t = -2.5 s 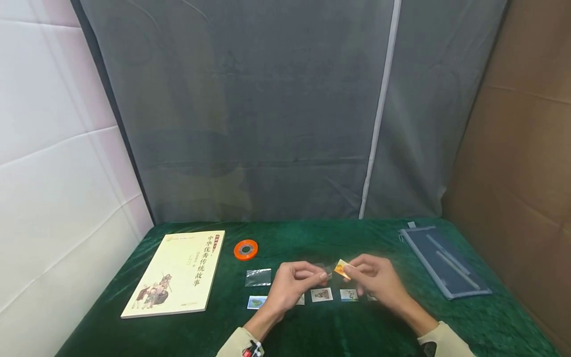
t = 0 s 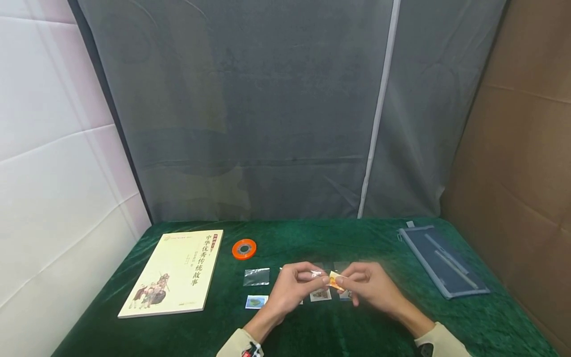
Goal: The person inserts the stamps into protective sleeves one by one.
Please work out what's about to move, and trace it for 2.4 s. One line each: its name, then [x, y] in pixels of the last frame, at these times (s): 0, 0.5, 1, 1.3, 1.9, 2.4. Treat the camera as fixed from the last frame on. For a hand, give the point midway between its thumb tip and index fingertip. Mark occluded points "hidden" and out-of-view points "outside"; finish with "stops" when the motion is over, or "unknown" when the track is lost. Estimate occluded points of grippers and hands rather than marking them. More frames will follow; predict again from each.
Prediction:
clear plastic sleeve: [322, 278] [326, 280] [328, 281] [329, 283] [332, 285] [341, 281]
left hand: [315, 275] [315, 277] [315, 277] [319, 278] [320, 279] [326, 277]

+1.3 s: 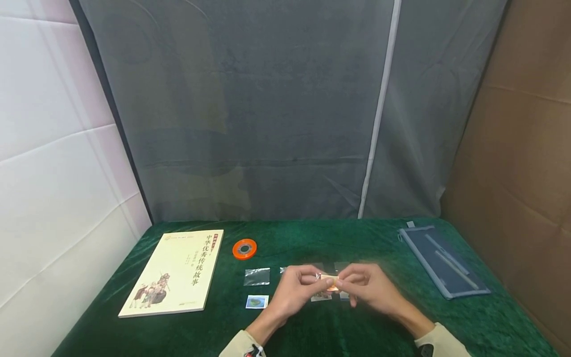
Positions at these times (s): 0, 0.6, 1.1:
clear plastic sleeve: [329, 283] [332, 285] [342, 282]

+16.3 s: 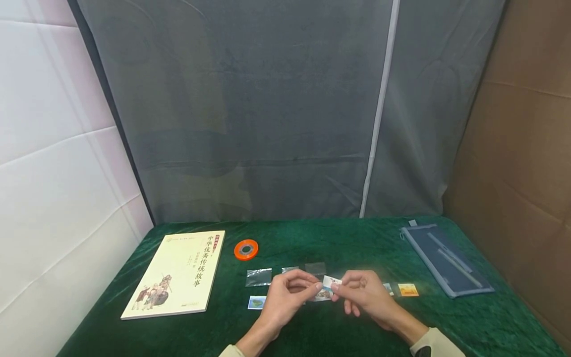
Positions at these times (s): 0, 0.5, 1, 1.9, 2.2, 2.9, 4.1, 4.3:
white stamp with blue and green picture: [332, 285] [329, 289] [326, 287] [324, 286] [324, 287] [339, 281] [352, 292] [352, 292]
clear plastic sleeve: [323, 286] [324, 288] [324, 287] [323, 286] [323, 287] [338, 281] [353, 292] [352, 292]
left hand: [308, 281] [310, 284] [310, 283] [312, 282] [313, 283] [321, 278] [337, 284] [336, 283]
right hand: [323, 289] [321, 292] [319, 284] [318, 287] [318, 287] [330, 277] [343, 286] [344, 286]

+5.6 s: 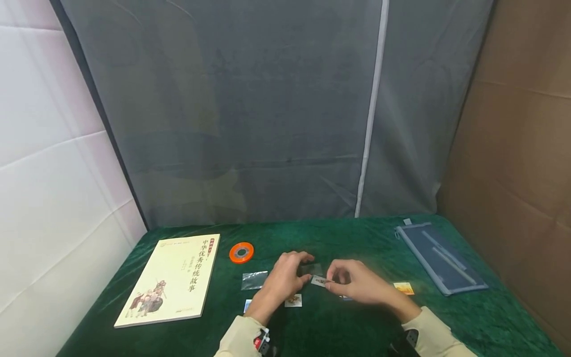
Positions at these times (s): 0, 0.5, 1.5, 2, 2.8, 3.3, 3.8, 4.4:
clear plastic sleeve: [311, 270] [308, 271] [298, 284] [301, 286] [300, 282] [299, 283] [299, 284] [305, 289]
left hand: [300, 267] [299, 267] [290, 282] [290, 282] [289, 280] [290, 281] stops

